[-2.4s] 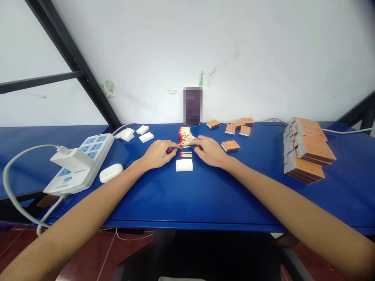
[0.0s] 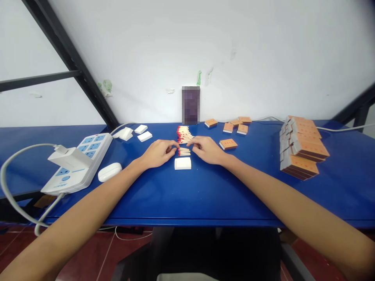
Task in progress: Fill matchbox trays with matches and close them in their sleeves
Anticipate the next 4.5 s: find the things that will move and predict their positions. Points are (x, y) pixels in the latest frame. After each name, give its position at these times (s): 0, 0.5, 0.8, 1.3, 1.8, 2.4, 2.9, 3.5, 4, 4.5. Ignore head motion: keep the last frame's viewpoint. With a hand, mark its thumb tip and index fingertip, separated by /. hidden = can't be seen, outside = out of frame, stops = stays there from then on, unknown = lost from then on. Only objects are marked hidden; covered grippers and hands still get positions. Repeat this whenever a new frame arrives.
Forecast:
small bunch of red-tipped matches: (185, 152) (184, 152) (184, 152) (184, 151) (182, 150) (183, 151) (182, 149) (184, 149) (185, 154) (183, 161)
left hand: (176, 150)/(179, 149) (181, 151)/(181, 150) (182, 153)/(181, 150) (183, 153)/(182, 152) (181, 152)/(179, 152) (182, 151)/(178, 153) (179, 150)/(177, 151) (180, 150)/(179, 151) (181, 154)/(177, 158) (182, 163)/(176, 167)
right hand: (195, 148)/(187, 148) (185, 153)/(185, 151) (185, 153)/(183, 151) (184, 152)/(187, 157) (184, 150)/(184, 153) (185, 150)/(188, 154) (186, 149)/(187, 151) (186, 151)/(187, 148) (188, 155)/(191, 157) (187, 164)/(189, 169)

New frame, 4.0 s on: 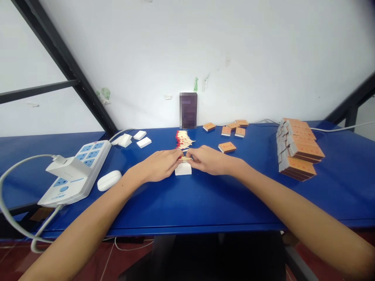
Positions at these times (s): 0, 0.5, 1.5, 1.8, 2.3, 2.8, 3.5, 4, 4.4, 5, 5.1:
small bunch of red-tipped matches: (185, 159) (184, 167) (183, 170) (183, 170) (183, 170) (184, 167) (186, 166) (187, 169) stops
left hand: (181, 160)/(177, 164) (182, 169)/(177, 173) (181, 178)/(174, 168) (180, 177)/(174, 166) (179, 162)/(175, 162) (178, 164)/(175, 166) (180, 160)/(176, 164) (176, 157)/(177, 154) (176, 157)/(180, 154) (175, 157)/(183, 150) (176, 157)/(184, 150)
right hand: (188, 160)/(191, 162) (187, 170)/(190, 175) (190, 164)/(193, 167) (192, 157)/(196, 158) (189, 162)/(190, 164) (186, 172)/(186, 166) (188, 172)/(188, 165) (190, 174)/(187, 167) (195, 148)/(192, 149) (189, 153)/(186, 152) (189, 153)/(186, 153)

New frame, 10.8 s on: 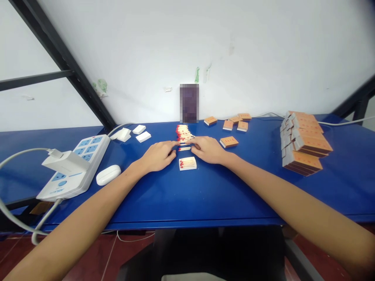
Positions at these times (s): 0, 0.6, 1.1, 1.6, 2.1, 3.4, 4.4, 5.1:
small bunch of red-tipped matches: (185, 148) (185, 148) (185, 148) (185, 148) (184, 153) (185, 152) (184, 149) (186, 158)
left hand: (175, 150)/(180, 146) (172, 148)/(177, 143) (173, 147)/(176, 143) (174, 149)/(178, 145) (174, 150)/(178, 146) (180, 156)/(179, 151) (184, 150)/(179, 152) (186, 162)/(178, 167)
right hand: (193, 147)/(186, 145) (193, 143)/(192, 142) (191, 145)/(191, 146) (192, 144)/(186, 144) (191, 147)/(188, 149) (190, 150)/(188, 151) (187, 149)/(188, 150) (188, 159)/(192, 163)

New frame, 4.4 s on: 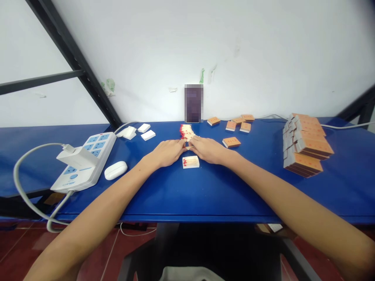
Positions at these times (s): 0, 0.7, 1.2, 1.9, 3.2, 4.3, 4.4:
small bunch of red-tipped matches: (187, 148) (189, 156) (191, 160) stops
left hand: (187, 149)/(182, 150) (190, 160)/(182, 164) (183, 151)/(180, 155) (189, 157)/(181, 161) (177, 150)/(183, 149) (167, 136)/(175, 130) (167, 139)/(174, 131)
right hand: (190, 148)/(192, 149) (191, 158)/(195, 162) (196, 158)/(198, 160) (192, 157)/(192, 161) (193, 152)/(192, 151) (198, 143)/(194, 142) (198, 143)/(195, 144)

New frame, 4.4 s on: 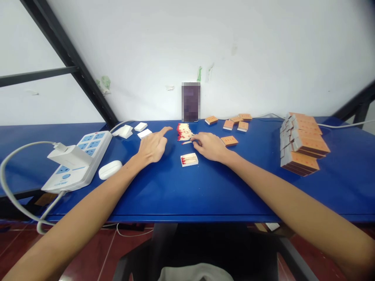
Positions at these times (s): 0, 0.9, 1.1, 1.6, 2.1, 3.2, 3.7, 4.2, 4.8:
left hand: (164, 137)/(171, 130) (174, 144)/(177, 143) (173, 146)/(179, 145) (174, 144)/(177, 143) (178, 146)/(183, 141) (180, 144)/(182, 145) (175, 142)/(180, 140) stops

